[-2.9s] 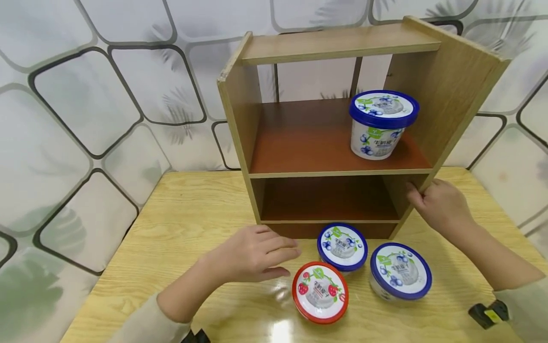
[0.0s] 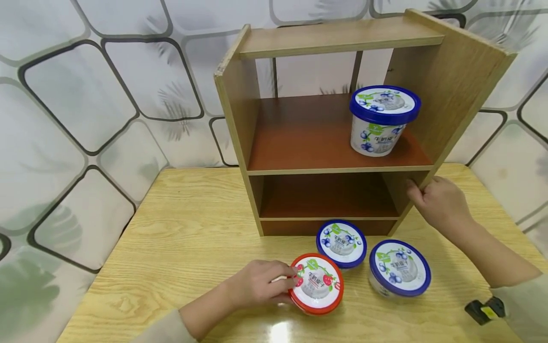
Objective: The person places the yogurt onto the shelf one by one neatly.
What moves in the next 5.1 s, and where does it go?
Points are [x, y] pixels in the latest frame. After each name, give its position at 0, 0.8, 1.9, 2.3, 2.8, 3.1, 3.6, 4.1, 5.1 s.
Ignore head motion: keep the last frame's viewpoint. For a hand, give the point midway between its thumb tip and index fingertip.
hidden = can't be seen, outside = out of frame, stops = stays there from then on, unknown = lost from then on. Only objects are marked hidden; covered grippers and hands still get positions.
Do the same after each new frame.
red-lidded strawberry yogurt tub: [315, 285] [309, 281] [297, 248] [295, 240] [292, 228] [291, 220] [288, 204] [287, 181] [293, 148]
left hand: [296, 292] [290, 290] [282, 261] [280, 254] [276, 242] [274, 235] [271, 219] [268, 191] [278, 155]

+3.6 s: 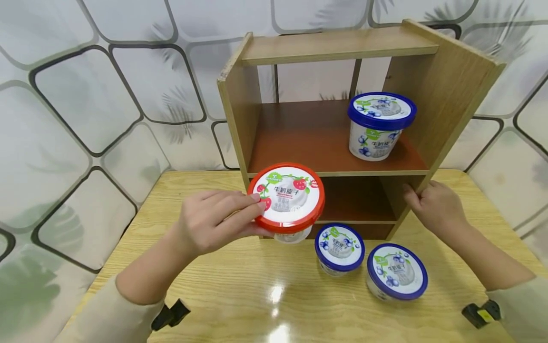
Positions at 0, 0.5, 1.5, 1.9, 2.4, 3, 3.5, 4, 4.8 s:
red-lidded strawberry yogurt tub: [287, 204] [286, 181] [293, 151] [294, 146] [295, 139] [298, 133] stops
left hand: [270, 218] [268, 191] [278, 157] [281, 148] [278, 136] [276, 128] [276, 125] [278, 121] [296, 151]

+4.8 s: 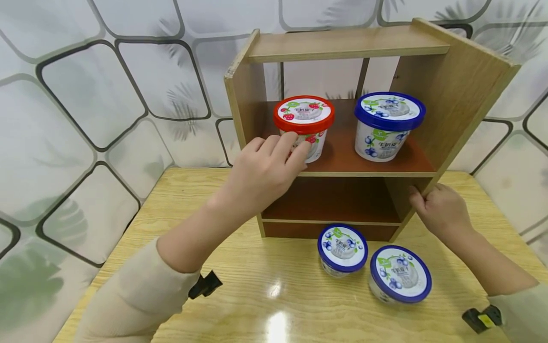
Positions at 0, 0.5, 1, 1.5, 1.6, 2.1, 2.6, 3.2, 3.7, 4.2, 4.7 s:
left hand: [302, 150] [307, 175] [309, 191] [315, 205] [315, 208] [317, 219] [316, 224] [319, 238] [323, 244] [326, 250] [328, 254]

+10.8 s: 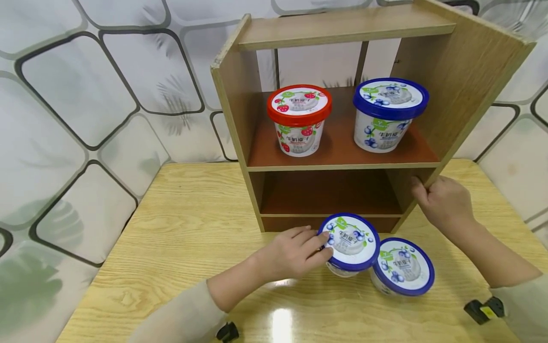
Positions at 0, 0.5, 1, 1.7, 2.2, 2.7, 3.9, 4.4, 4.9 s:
blue-lidded blueberry yogurt tub: [348, 246] [355, 246] [352, 225] [345, 206] [347, 203] [353, 198] [369, 194] [372, 191] [373, 190]
left hand: [328, 250] [333, 252] [333, 230] [328, 210] [331, 205] [337, 201] [366, 205] [367, 199] [367, 193]

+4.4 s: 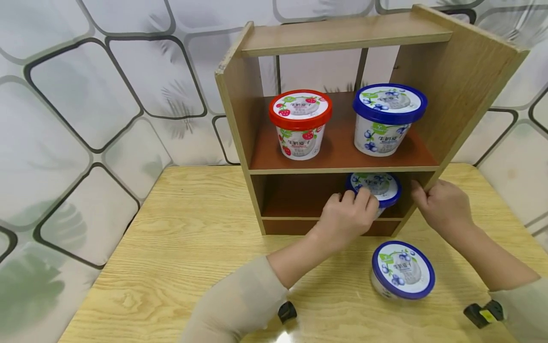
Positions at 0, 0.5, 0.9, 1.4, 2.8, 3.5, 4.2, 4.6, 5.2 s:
left hand: [367, 201] [367, 195] [370, 191] [375, 201] [384, 280] stops

